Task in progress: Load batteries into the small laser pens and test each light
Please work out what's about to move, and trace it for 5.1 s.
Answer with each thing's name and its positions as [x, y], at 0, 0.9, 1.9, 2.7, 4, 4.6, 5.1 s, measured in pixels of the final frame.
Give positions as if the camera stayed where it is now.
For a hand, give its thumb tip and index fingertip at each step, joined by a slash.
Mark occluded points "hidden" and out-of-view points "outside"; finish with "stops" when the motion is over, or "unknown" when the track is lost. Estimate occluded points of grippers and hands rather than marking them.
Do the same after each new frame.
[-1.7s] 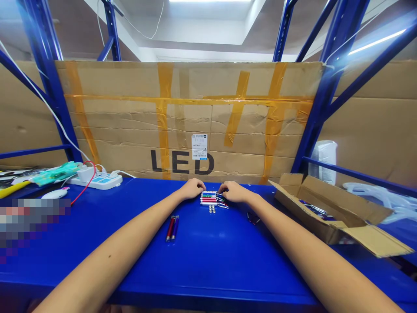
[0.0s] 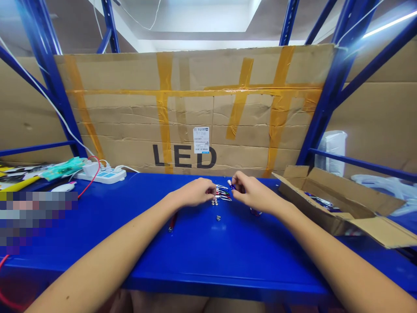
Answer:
purple laser pen: [231, 184] [229, 188] [226, 195] stops
left hand: [216, 198]/[214, 201] [212, 203]/[213, 204] [214, 191]/[216, 191] [207, 200]/[212, 201] [225, 197]/[227, 199] [208, 208]/[212, 209] [216, 197]/[218, 196]
right hand: [235, 192]/[234, 187] [232, 194]/[226, 185] [229, 202]/[223, 195] [232, 202]/[228, 199] [231, 203]/[227, 199] [233, 204]/[230, 201] [232, 204]/[230, 201]

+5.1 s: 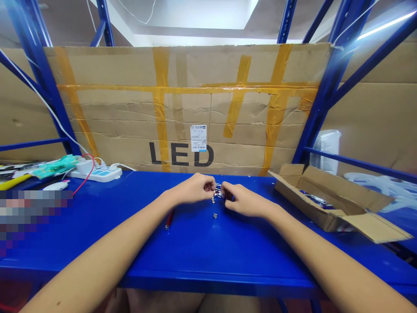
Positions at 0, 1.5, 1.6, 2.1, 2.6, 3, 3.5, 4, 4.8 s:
purple laser pen: [225, 193] [223, 189] [222, 187] [221, 185] [221, 186] [223, 184] [223, 186] [222, 185] [219, 183]
silver button battery: [215, 216] [216, 206] hidden hidden hidden hidden hidden hidden hidden
left hand: [213, 195]/[214, 194] [211, 205]/[213, 208] [211, 192]/[214, 193] [216, 186]/[216, 187] [216, 188]/[218, 191] [218, 189]/[219, 191] [218, 190]/[218, 194] [218, 187]/[220, 189] [219, 184]/[220, 185]
right hand: [229, 202]/[226, 199] [225, 191]/[219, 192] [224, 191]/[219, 191] [224, 187]/[215, 187] [226, 188]/[222, 191] [223, 191]/[221, 189] [228, 189]/[225, 192] [224, 191]/[223, 190] [224, 186]/[220, 188]

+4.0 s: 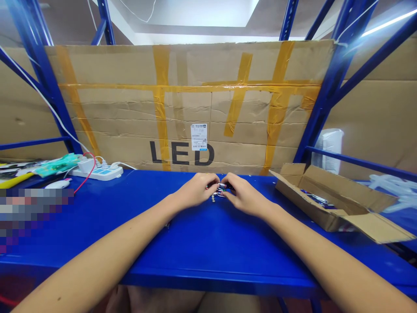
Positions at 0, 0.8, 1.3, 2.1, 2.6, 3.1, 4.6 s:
purple laser pen: [222, 184] [219, 182] [211, 165] [207, 177] [219, 184] stops
pen end cap with clip: hidden hidden [245, 201] [224, 184] stops
left hand: [218, 186]/[220, 188] [219, 183]/[220, 184] [203, 162]/[201, 164] [214, 177]/[216, 174] [220, 184]/[220, 188] [220, 189]/[224, 178] [219, 182]/[218, 185]
right hand: [224, 191]/[223, 189] [224, 185]/[220, 187] [244, 198]/[254, 201] [223, 185]/[226, 188] [222, 182]/[228, 186] [225, 187]/[227, 191] [221, 186]/[218, 188]

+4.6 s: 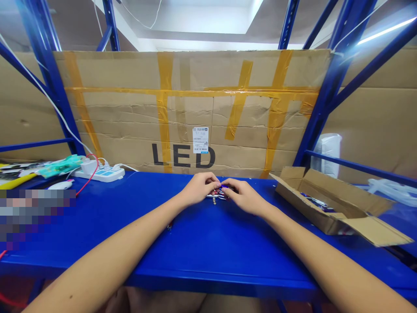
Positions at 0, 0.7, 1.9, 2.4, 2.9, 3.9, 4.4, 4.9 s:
purple laser pen: [222, 185] [230, 181] [231, 180] [232, 180] [233, 179] [237, 178] [240, 178] [243, 177]
left hand: [221, 184]/[220, 187] [190, 156]/[208, 167] [194, 157]/[207, 164] [194, 158]/[206, 166] [196, 158]/[208, 167] stops
right hand: [223, 188]/[219, 190] [229, 183]/[224, 185] [233, 180]/[228, 184] [234, 180]/[228, 183] [233, 179]/[228, 183] [236, 177]/[235, 184] [238, 177]/[237, 183] [239, 175]/[236, 181]

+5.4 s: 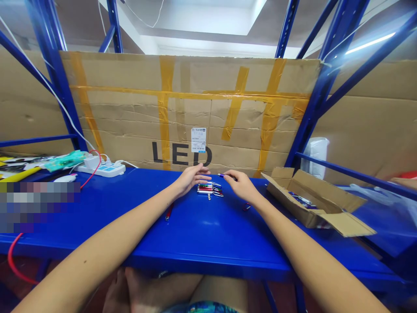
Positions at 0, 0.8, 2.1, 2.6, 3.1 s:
purple laser pen: [225, 176] [208, 173] [203, 180] stops
red laser pen: [169, 212] [169, 212] [169, 212] [173, 211] [202, 206]
left hand: [204, 163]/[209, 170] [203, 175]/[205, 175] [190, 178]/[188, 178] [179, 210]/[179, 206] [205, 205]/[203, 204]
right hand: [225, 176]/[220, 178] [218, 177]/[215, 177] [223, 174]/[218, 177] [207, 184]/[205, 188] [206, 215]/[206, 215]

